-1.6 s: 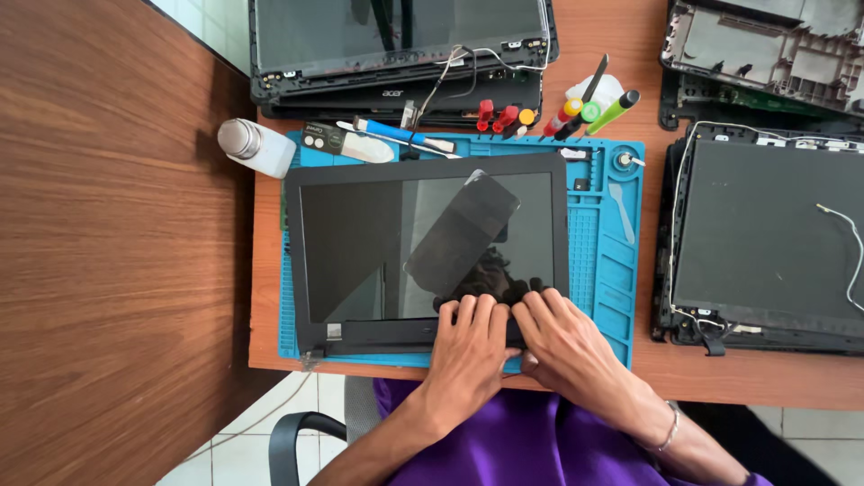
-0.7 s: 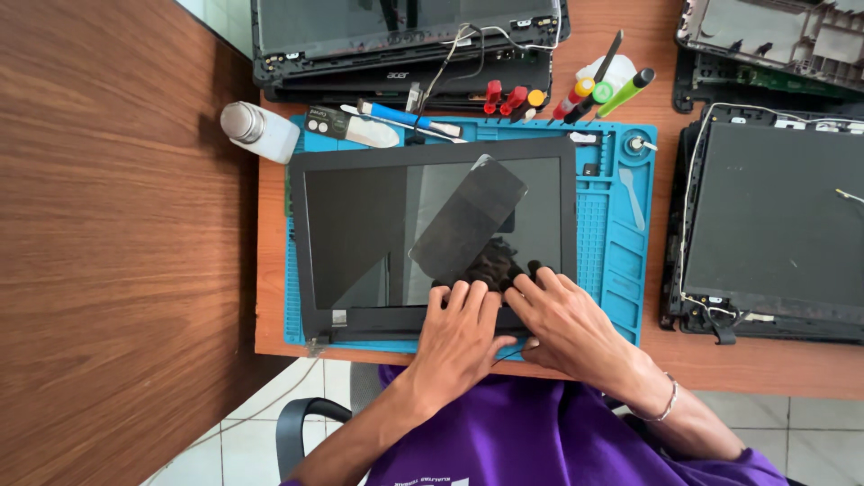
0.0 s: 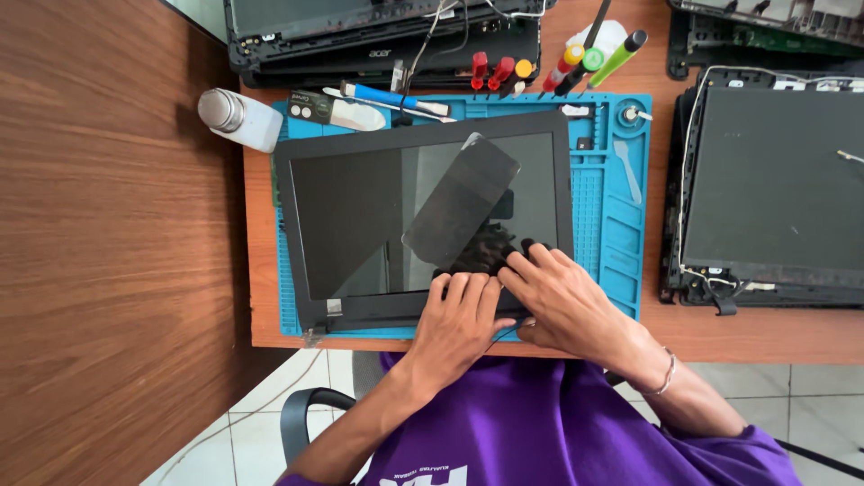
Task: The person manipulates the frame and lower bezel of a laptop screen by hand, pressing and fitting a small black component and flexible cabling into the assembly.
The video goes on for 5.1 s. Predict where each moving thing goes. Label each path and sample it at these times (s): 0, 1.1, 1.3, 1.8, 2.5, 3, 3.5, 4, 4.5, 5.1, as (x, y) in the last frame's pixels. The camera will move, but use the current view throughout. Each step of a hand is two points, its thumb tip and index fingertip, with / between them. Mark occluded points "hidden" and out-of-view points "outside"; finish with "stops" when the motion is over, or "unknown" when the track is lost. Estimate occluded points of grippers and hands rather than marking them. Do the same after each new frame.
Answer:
black laptop screen assembly with bezel: (425, 221) (422, 222) (418, 223) (429, 224) (434, 226) (438, 222) (438, 222) (464, 214) (479, 216) (474, 214)
left hand: (512, 321)/(493, 278) (508, 322)/(489, 282) (481, 324)/(458, 284) (460, 328)/(436, 289) (439, 333)/(414, 291) (438, 330)/(409, 292) (433, 328)/(401, 291) (446, 324)/(424, 286) (431, 324)/(417, 285) (433, 321)/(416, 279)
right hand: (527, 327)/(514, 286) (523, 330)/(521, 285) (520, 328)/(520, 290) (523, 332)/(513, 280) (529, 329)/(517, 278) (530, 331)/(519, 277) (532, 327)/(521, 272) (545, 327)/(546, 279) (552, 329)/(553, 274) (543, 327)/(566, 278)

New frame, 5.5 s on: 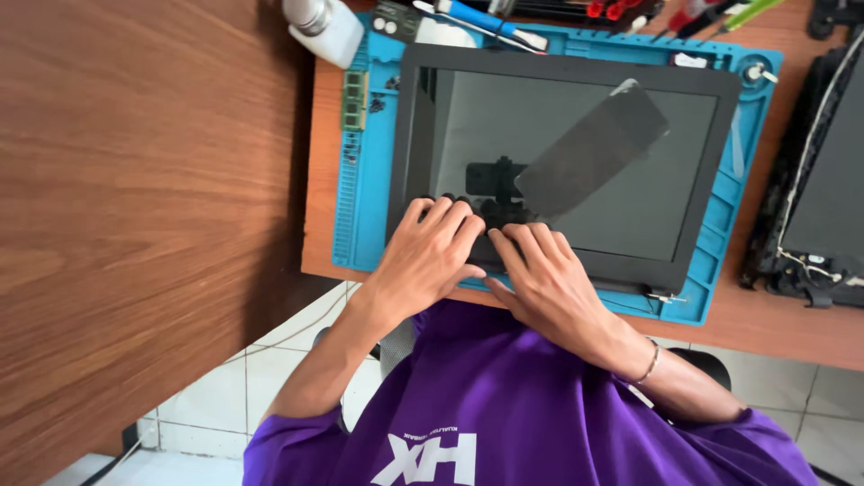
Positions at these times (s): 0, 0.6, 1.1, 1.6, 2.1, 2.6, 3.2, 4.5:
left hand: (483, 273)/(472, 227) (451, 268)/(459, 227) (445, 264)/(457, 210) (451, 264)/(459, 212) (454, 271)/(462, 203) (446, 267)/(459, 196) (451, 272)/(458, 198) (425, 266)/(430, 203)
right hand: (488, 283)/(496, 227) (483, 274)/(487, 234) (460, 274)/(469, 233) (447, 284)/(474, 233) (452, 286)/(465, 231) (456, 278)/(461, 226) (455, 281)/(460, 233) (427, 278)/(442, 225)

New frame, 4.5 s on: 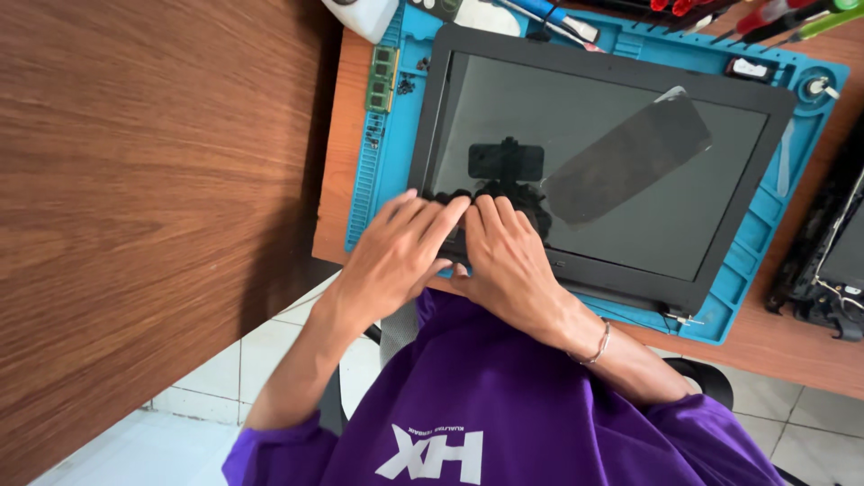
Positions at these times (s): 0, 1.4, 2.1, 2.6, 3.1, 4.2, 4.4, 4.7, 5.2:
black laptop screen assembly with bezel: (597, 166) (583, 166) (584, 168) (587, 174) (583, 172) stops
left hand: (448, 261)/(462, 196) (435, 265)/(443, 195) (431, 270)/(428, 198) (440, 276)/(440, 200) (439, 268)/(439, 204) (429, 259)/(438, 223) (440, 266)/(437, 229) (434, 260)/(439, 232) (434, 268)/(440, 207)
right hand: (449, 273)/(470, 219) (438, 276)/(448, 217) (423, 278)/(450, 221) (425, 277)/(450, 226) (423, 277)/(449, 219) (446, 274)/(451, 231) (452, 269)/(446, 229) (436, 272)/(447, 230) (435, 274)/(446, 228)

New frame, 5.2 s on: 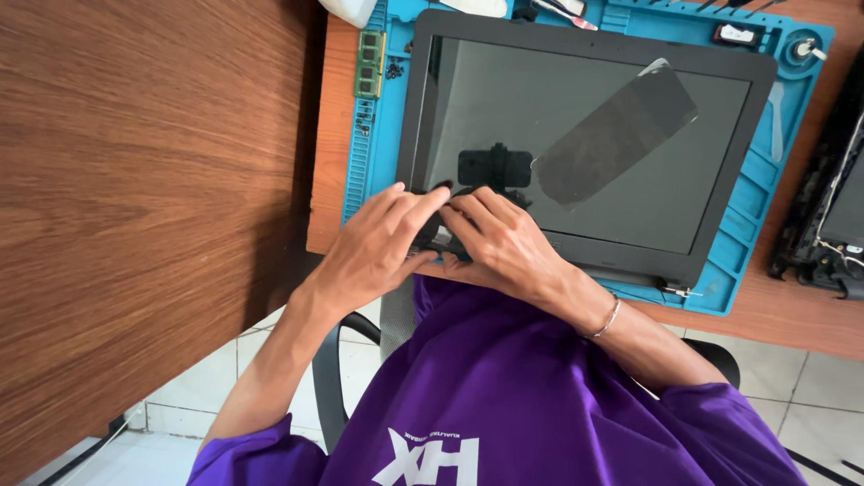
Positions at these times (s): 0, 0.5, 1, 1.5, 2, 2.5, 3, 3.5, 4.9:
black laptop screen assembly with bezel: (581, 150) (580, 157) (580, 153) (576, 153) (576, 155) (576, 157) (579, 157) (578, 156) (561, 156)
left hand: (436, 254)/(442, 188) (435, 255)/(456, 195) (453, 260)/(472, 181) (454, 260)/(480, 187) (447, 262)/(473, 187) (448, 262)/(477, 188) (451, 259)/(489, 183) (454, 260)/(477, 195) (499, 271)/(516, 225)
right hand: (438, 260)/(447, 211) (466, 264)/(475, 222) (458, 267)/(480, 222) (459, 269)/(481, 213) (460, 271)/(480, 218) (460, 274)/(479, 217) (457, 276)/(479, 213) (494, 281)/(499, 222) (581, 292)/(593, 240)

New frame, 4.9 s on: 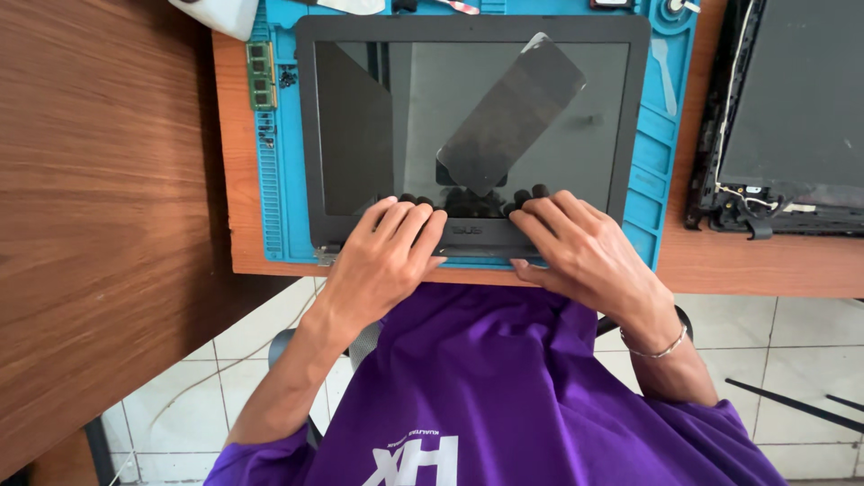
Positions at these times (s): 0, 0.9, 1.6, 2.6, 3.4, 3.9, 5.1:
black laptop screen assembly with bezel: (470, 135) (460, 135) (450, 131) (443, 139) (445, 135) stops
left hand: (436, 259)/(439, 210) (474, 263)/(472, 217) (471, 260)/(468, 212) (517, 250)/(519, 208) (531, 237)/(546, 207) (539, 240)/(548, 206) (553, 251)/(559, 202)
right hand: (517, 265)/(516, 212) (590, 262)/(591, 251) (580, 255)/(585, 245) (583, 261)/(584, 214) (584, 257)/(591, 239) (583, 252)/(593, 248) (588, 258)/(579, 209)

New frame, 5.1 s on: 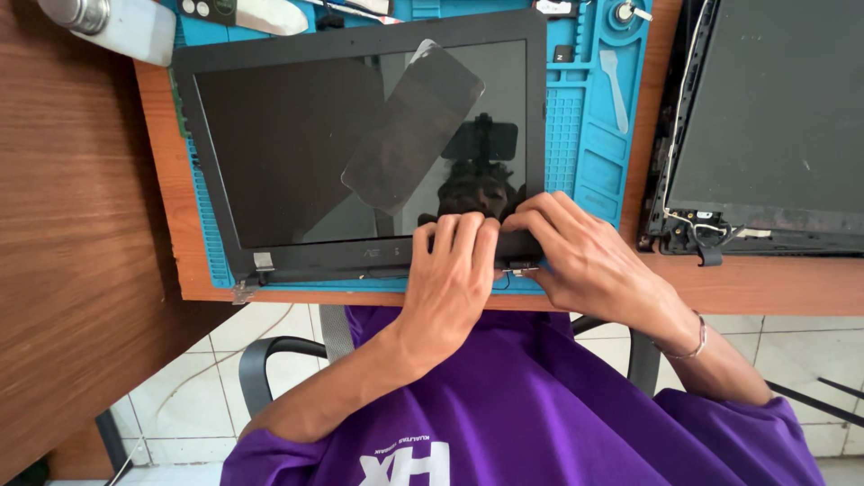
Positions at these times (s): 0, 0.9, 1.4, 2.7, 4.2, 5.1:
left hand: (495, 267)/(492, 219) (494, 263)/(497, 226) (481, 264)/(499, 231) (502, 273)/(502, 228) (485, 264)/(476, 221) (475, 266)/(468, 226)
right hand: (530, 273)/(514, 225) (541, 266)/(518, 226) (533, 269)/(524, 227) (533, 272)/(532, 227) (519, 274)/(515, 241) (500, 273)/(500, 232)

